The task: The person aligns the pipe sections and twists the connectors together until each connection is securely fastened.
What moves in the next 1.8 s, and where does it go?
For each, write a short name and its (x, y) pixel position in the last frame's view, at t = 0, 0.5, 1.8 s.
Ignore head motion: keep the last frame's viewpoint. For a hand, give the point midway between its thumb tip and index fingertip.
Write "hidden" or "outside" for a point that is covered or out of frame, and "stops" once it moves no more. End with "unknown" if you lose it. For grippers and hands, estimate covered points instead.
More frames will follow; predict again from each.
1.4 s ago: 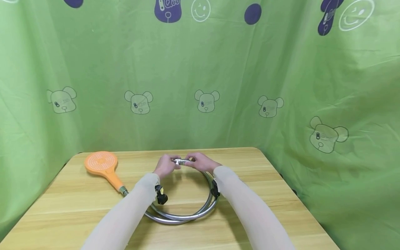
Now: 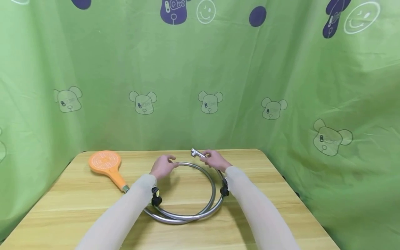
right hand: (210, 158) (218, 156) (228, 169)

